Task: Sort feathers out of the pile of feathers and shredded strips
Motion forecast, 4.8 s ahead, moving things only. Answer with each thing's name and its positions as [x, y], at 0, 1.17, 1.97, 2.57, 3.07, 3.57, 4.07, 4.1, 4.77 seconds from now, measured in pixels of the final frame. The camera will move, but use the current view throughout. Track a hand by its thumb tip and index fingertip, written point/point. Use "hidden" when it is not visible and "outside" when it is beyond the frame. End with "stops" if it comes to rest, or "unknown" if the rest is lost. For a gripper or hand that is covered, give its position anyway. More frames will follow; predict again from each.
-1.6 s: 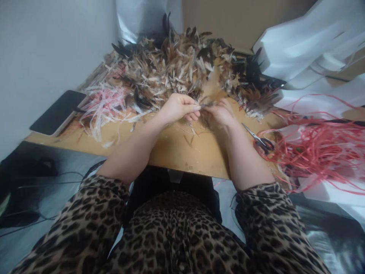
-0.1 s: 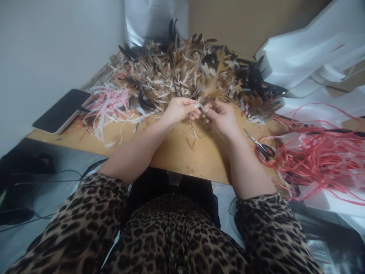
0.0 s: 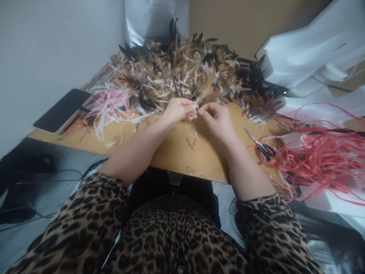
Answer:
left hand: [201, 106]/[197, 109] [199, 106]/[199, 107] [197, 104]/[198, 104] [199, 107]/[200, 105] [198, 106]/[199, 107] [203, 112]/[203, 114] [201, 111]/[201, 110] stops
right hand: [199, 112]/[200, 115] [200, 108]/[203, 113] [207, 99]/[208, 106] [205, 104]/[206, 108] [202, 101]/[206, 106] [200, 103]/[206, 110] [201, 106]/[208, 112] [201, 106]/[209, 113] [202, 108]/[206, 111]

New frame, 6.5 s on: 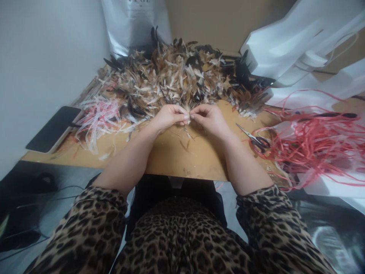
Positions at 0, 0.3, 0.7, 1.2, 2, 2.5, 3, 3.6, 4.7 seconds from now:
thin white strip: hidden hidden hidden [187, 125] [180, 137] stops

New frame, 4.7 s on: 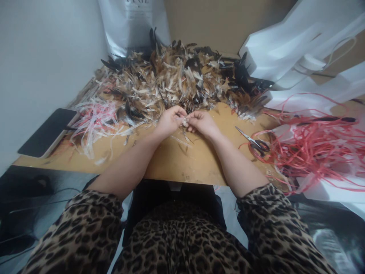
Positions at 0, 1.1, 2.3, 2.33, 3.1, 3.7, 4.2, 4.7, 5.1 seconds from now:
brown feather tuft with white binding: [186, 117] [187, 114] [189, 108] [189, 108] [190, 102] [190, 104] [190, 101] [190, 105] [192, 104]
left hand: [183, 122]/[185, 116] [183, 121]/[183, 121] [190, 117]/[186, 118] [190, 117]/[186, 118] [191, 118]/[186, 114] [188, 120]/[184, 119] [191, 118]/[188, 117] stops
right hand: [185, 121]/[185, 121] [190, 116]/[192, 115] [191, 114]/[191, 114] [191, 113]/[191, 114] [189, 111]/[194, 120] [188, 115]/[192, 121] [188, 113]/[196, 118] unknown

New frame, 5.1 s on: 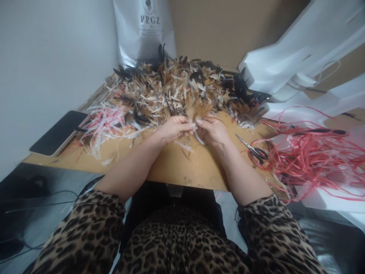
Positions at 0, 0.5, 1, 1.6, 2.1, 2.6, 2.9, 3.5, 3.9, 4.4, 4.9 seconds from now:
brown feather tuft with white binding: [197, 112] [196, 110] [194, 109] [243, 99] [237, 109] hidden hidden hidden hidden hidden hidden
cream and tan feather tuft: hidden hidden hidden hidden hidden hidden hidden [171, 117] [175, 112] [184, 105] [185, 108]
left hand: [197, 125]/[193, 127] [195, 120]/[194, 123] [196, 122]/[192, 123] [195, 121]/[193, 123] [188, 114]/[187, 115] [182, 106]/[181, 110] [169, 92]/[173, 103] [153, 85]/[159, 96] [157, 87]/[161, 96] [177, 103]/[177, 105] [183, 113]/[182, 114]
right hand: [196, 121]/[199, 123] [197, 118]/[205, 123] [194, 118]/[200, 122] [240, 103]/[243, 108] [230, 116]/[229, 115] unknown

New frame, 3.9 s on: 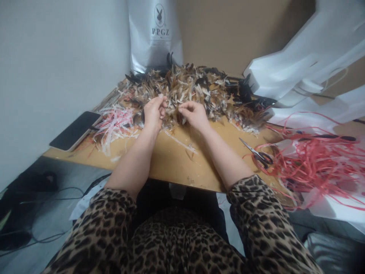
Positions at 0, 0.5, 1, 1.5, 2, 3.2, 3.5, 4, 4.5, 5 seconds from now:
cream and tan feather tuft: [180, 114] [189, 108] [190, 110] [187, 104] [187, 108] [186, 109] [184, 109] [183, 106] [182, 105] [182, 108]
left hand: [164, 92]/[168, 100] [183, 106]/[183, 108] [188, 116]/[187, 117] [186, 109]/[184, 111] [187, 113]/[184, 114] [186, 114]/[185, 115] [183, 111]/[180, 113] [183, 109]/[180, 111] [185, 111]/[184, 111] [186, 113]/[185, 113]
right hand: [179, 110]/[179, 110] [193, 96]/[198, 98] [195, 95]/[199, 95] [183, 108]/[190, 110] [184, 108]/[193, 112] [187, 115]/[191, 114] [189, 120]/[193, 119] [189, 117]/[192, 112] [184, 110]/[188, 112] [184, 107]/[192, 112]

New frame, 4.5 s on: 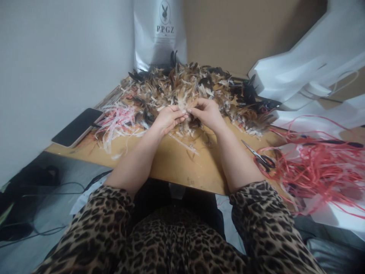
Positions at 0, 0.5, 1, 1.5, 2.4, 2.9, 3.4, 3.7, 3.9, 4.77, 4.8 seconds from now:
left hand: [188, 111]/[186, 111] [188, 113]/[187, 113] [193, 117]/[189, 112] [193, 122]/[191, 119] [191, 113]/[190, 113] [189, 113]/[188, 115] [188, 110]/[186, 113] [188, 110]/[185, 112] [188, 110]/[186, 112] [193, 117]/[191, 118] [193, 117]/[191, 118]
right hand: [186, 109]/[190, 112] [187, 107]/[194, 112] [186, 112]/[190, 114] [185, 116]/[187, 117] [187, 106]/[194, 109] [184, 107]/[190, 111] [200, 130]/[196, 129] [202, 131]/[200, 131] [202, 123]/[201, 125] [193, 118]/[193, 120] [192, 118]/[193, 120]

